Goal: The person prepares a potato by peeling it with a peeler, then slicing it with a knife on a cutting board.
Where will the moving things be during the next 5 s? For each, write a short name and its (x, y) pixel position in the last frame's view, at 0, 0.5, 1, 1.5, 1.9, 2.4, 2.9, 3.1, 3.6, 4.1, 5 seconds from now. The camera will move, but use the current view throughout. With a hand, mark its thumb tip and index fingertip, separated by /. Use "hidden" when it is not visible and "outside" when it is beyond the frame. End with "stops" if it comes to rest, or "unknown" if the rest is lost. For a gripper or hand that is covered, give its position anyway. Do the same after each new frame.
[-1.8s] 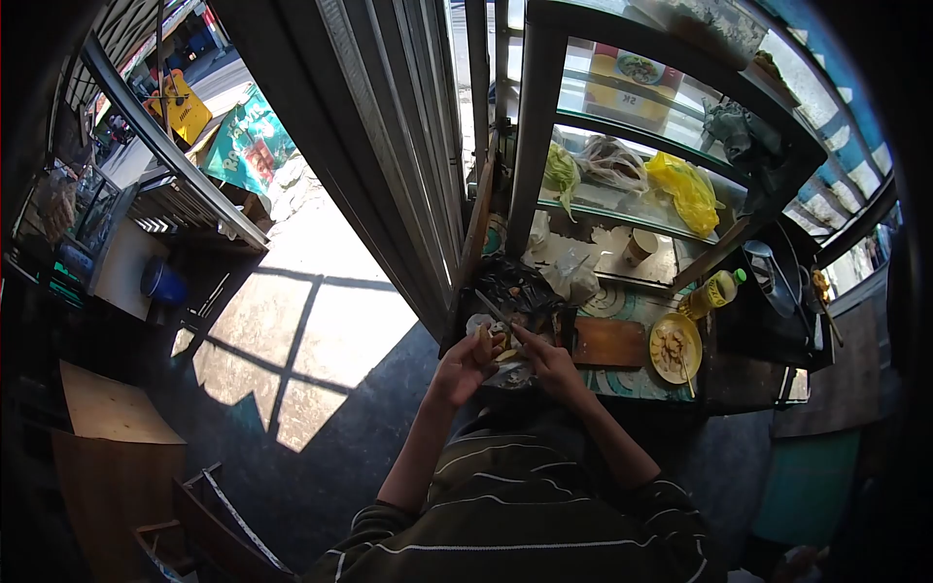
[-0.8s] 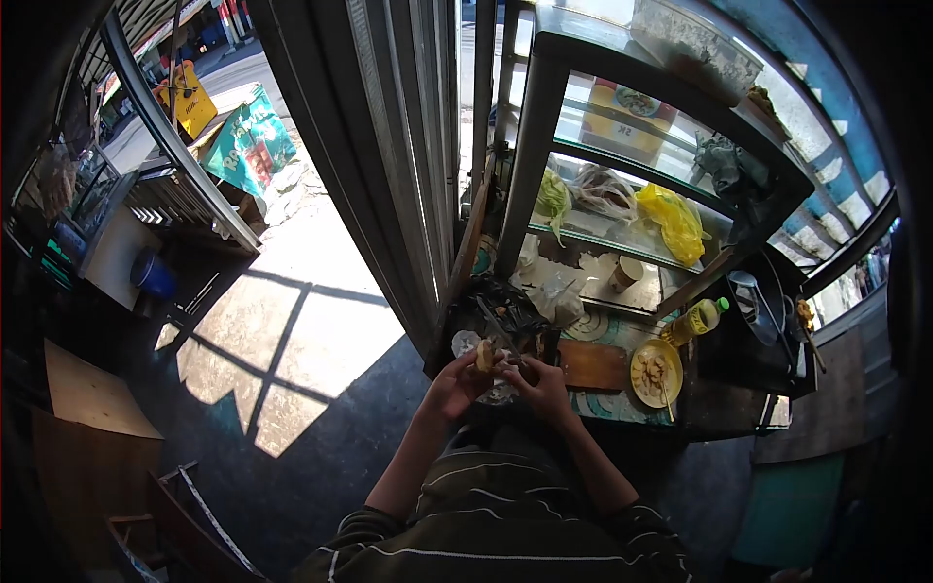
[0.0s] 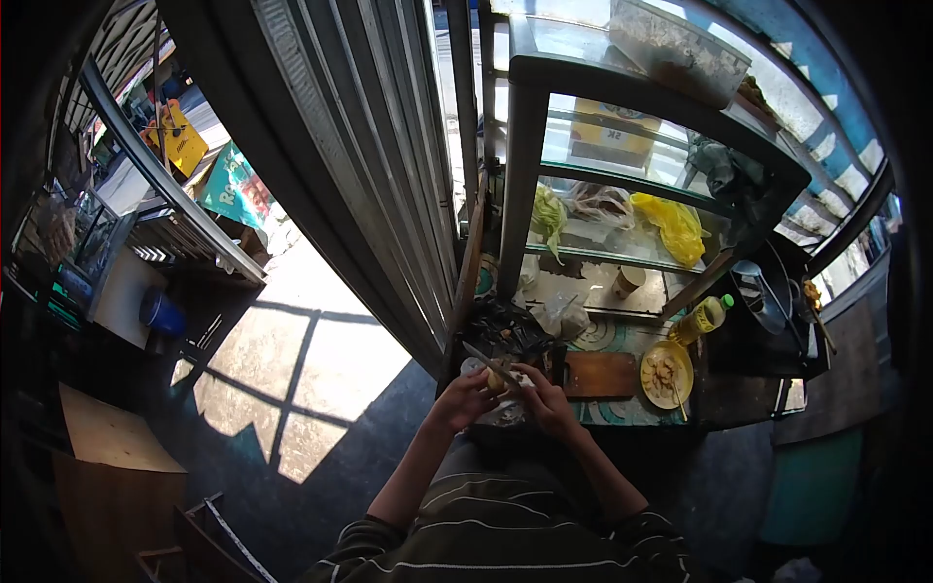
partly peeled potato: (496, 379) (491, 370) (492, 369) (494, 371) (497, 373) (495, 374) (503, 374) (502, 375) (514, 394) (484, 380) (489, 376)
kitchen knife: (491, 364) (471, 375) (476, 375) (477, 381) (482, 382) (480, 380) (486, 380) (489, 380) (503, 355) (489, 361) (477, 374)
left hand: (483, 373)/(497, 366) (478, 364)/(495, 363) (481, 360)/(497, 362) (480, 370)/(497, 371) (484, 370)/(498, 371) (487, 376)/(499, 371) (497, 378)/(508, 363) (498, 378)/(508, 364) (511, 388)/(525, 381) (476, 372)/(490, 367) (485, 381)/(494, 370)
right hand: (523, 388)/(518, 365) (505, 399)/(504, 367) (506, 398)/(503, 370) (509, 402)/(503, 378) (515, 400)/(511, 374) (517, 399)/(507, 372) (521, 399)/(514, 368) (522, 402)/(513, 371) (530, 383)/(523, 360) (519, 386)/(516, 355) (511, 399)/(502, 372)

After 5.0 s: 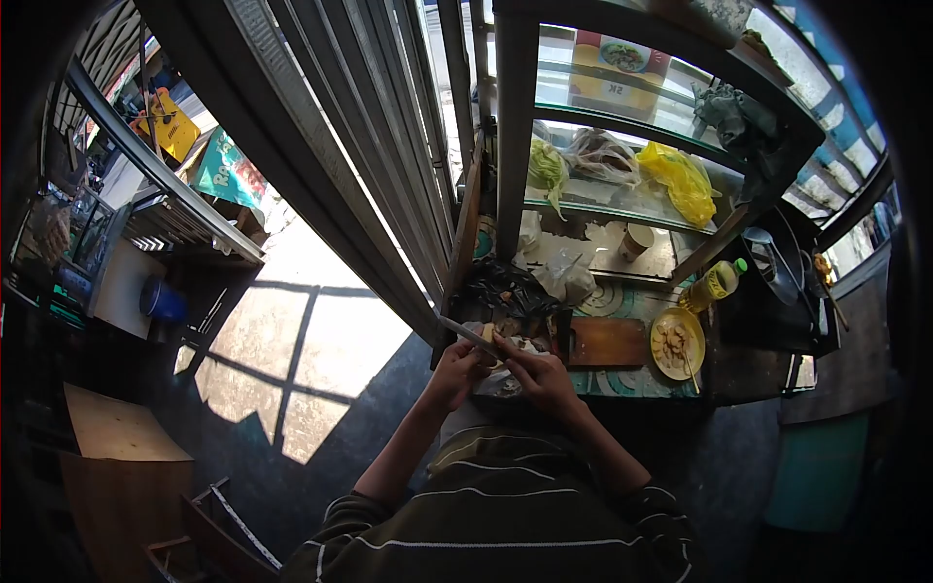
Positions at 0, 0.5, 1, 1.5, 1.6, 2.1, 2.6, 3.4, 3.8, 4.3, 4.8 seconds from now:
partly peeled potato: (487, 341) (490, 339) (496, 339) (500, 343) (501, 341) (506, 354) (491, 342) (486, 352) (490, 344) (494, 343) (489, 336)
kitchen knife: (474, 338) (476, 333) (483, 335) (483, 339) (486, 337) (496, 319) (496, 309) (483, 327) (476, 340) (479, 334) (475, 327)
left hand: (483, 346)/(493, 335) (484, 347)/(494, 331) (492, 346)/(503, 338) (490, 349)/(503, 348) (494, 349)/(505, 347) (502, 349)/(514, 342) (483, 340)/(494, 333) (479, 346)/(490, 340) (479, 349)/(491, 346) (486, 347)/(498, 339) (482, 336)/(495, 332)
right hand: (511, 366)/(501, 335) (511, 365)/(502, 335) (518, 366)/(511, 333) (522, 362)/(514, 328) (522, 363)/(514, 329) (531, 350)/(520, 323) (528, 348)/(518, 320) (518, 354)/(519, 315) (511, 361)/(506, 326) (515, 355)/(507, 323) (504, 348)/(500, 313)

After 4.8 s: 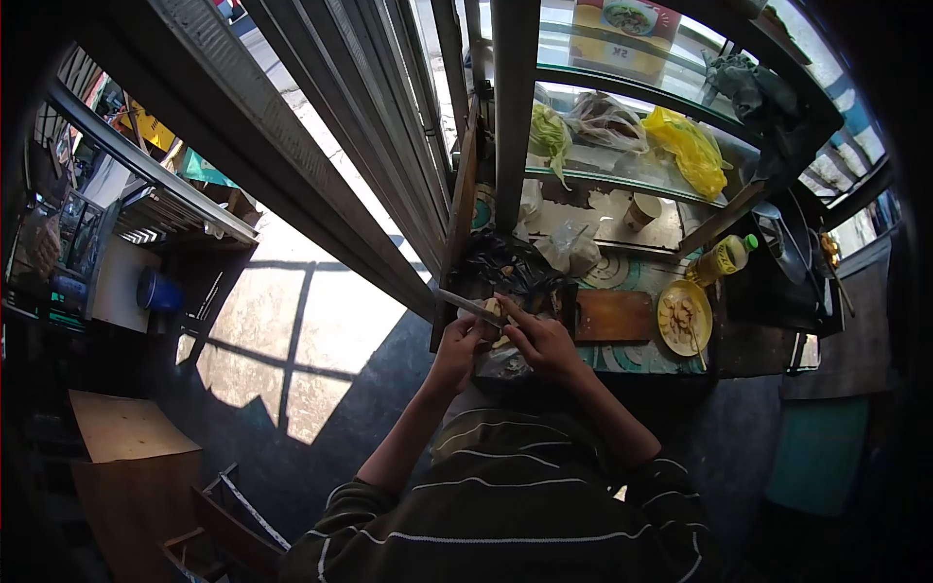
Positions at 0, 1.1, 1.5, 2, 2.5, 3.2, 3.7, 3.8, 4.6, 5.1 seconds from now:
kitchen knife: (475, 309) (514, 310) (517, 313) (498, 280) (496, 287) (470, 330) (475, 333) stops
left hand: (484, 317)/(497, 312) (485, 319)/(499, 312) (470, 305)/(488, 300) (474, 304)/(488, 297) (478, 304)/(491, 291) (474, 306)/(495, 302) (478, 310)/(500, 313) (476, 308)/(499, 312) (480, 314)/(505, 311) (479, 315)/(498, 306)
right hand: (508, 331)/(503, 293) (525, 325)/(508, 308) (529, 321)/(525, 287) (529, 325)/(519, 296) (529, 326)/(526, 295) (515, 355)/(509, 313) (516, 355)/(506, 321) (516, 355)/(507, 320) (525, 356)/(512, 325) (527, 350)/(514, 321)

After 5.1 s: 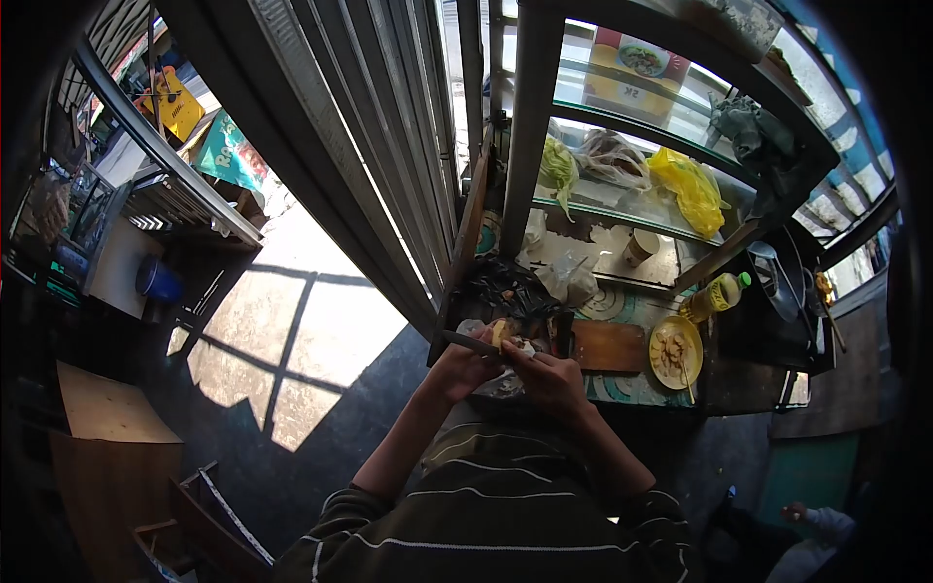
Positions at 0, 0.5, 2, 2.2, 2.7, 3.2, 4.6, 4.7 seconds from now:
kitchen knife: (478, 345) (485, 350) (480, 337) (482, 330) (487, 323) (488, 327) (492, 308) (487, 315)
right hand: (522, 369)/(512, 340) (529, 368)/(517, 338) (523, 366)/(510, 334) (522, 367)/(510, 336) (519, 365)/(513, 329) (517, 367)/(512, 330) (525, 348)/(524, 313) (524, 352)/(523, 315)

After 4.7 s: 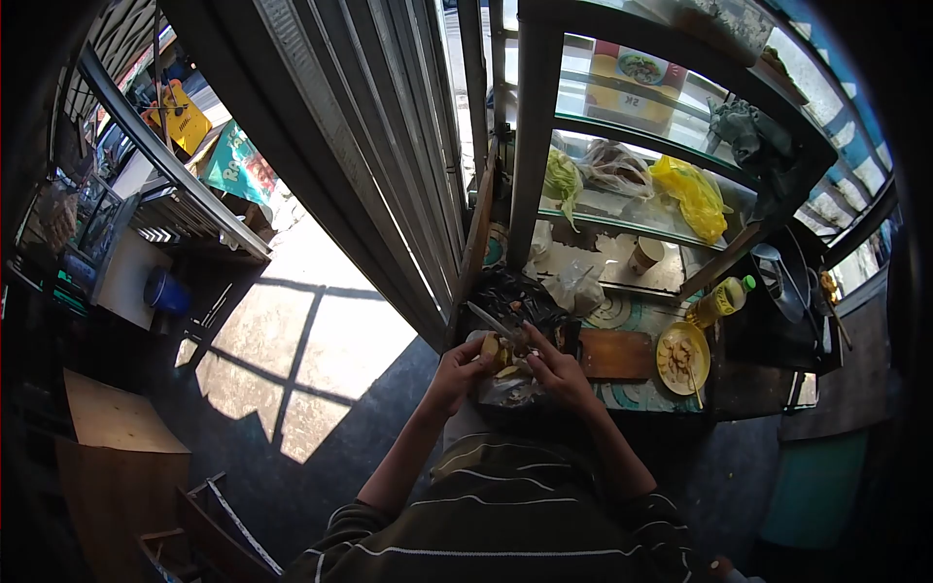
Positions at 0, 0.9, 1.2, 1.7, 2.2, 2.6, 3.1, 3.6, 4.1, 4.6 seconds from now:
kitchen knife: (496, 325) (489, 326) (505, 320) (493, 328) (494, 324) (497, 320) (482, 350) (484, 352) stops
left hand: (490, 350)/(499, 337) (501, 357)/(506, 344) (483, 347)/(498, 336) (488, 339)/(499, 324) (481, 332)/(492, 321) (483, 330)/(497, 322) (486, 336)/(497, 331) (490, 338)/(503, 323) (494, 342)/(506, 325) (492, 346)/(502, 330)
right hand: (532, 360)/(530, 325) (523, 361)/(515, 334) (534, 356)/(528, 326) (531, 361)/(524, 336) (529, 363)/(520, 332) (531, 361)/(523, 333) (520, 373)/(513, 337) (523, 377)/(515, 342) (527, 381)/(516, 346) (528, 379)/(514, 350)

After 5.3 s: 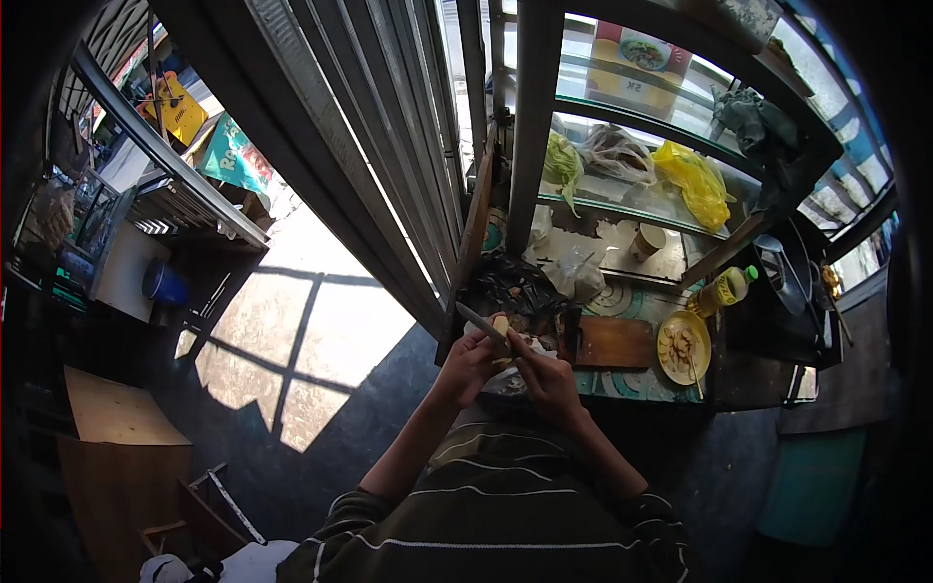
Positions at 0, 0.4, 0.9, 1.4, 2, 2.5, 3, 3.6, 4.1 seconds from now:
partly peeled potato: (500, 332) (505, 350) (492, 335) (498, 335) (500, 330) (501, 334) (501, 337) (497, 339) (492, 342)
kitchen knife: (485, 326) (493, 315) (502, 306) (486, 327) (488, 326) (485, 324) (487, 328) (480, 326) (493, 308)
left hand: (497, 337)/(502, 319) (499, 340)/(510, 326) (486, 332)/(500, 325) (488, 333)/(503, 332) (495, 334)/(507, 328) (489, 332)/(506, 332) stops
right hand: (522, 364)/(516, 329) (521, 360)/(516, 328) (534, 349)/(525, 319) (525, 356)/(521, 323) (522, 357)/(517, 325) (528, 355)/(516, 327) (521, 356)/(518, 318) (512, 358)/(508, 322) (525, 343)/(515, 313)

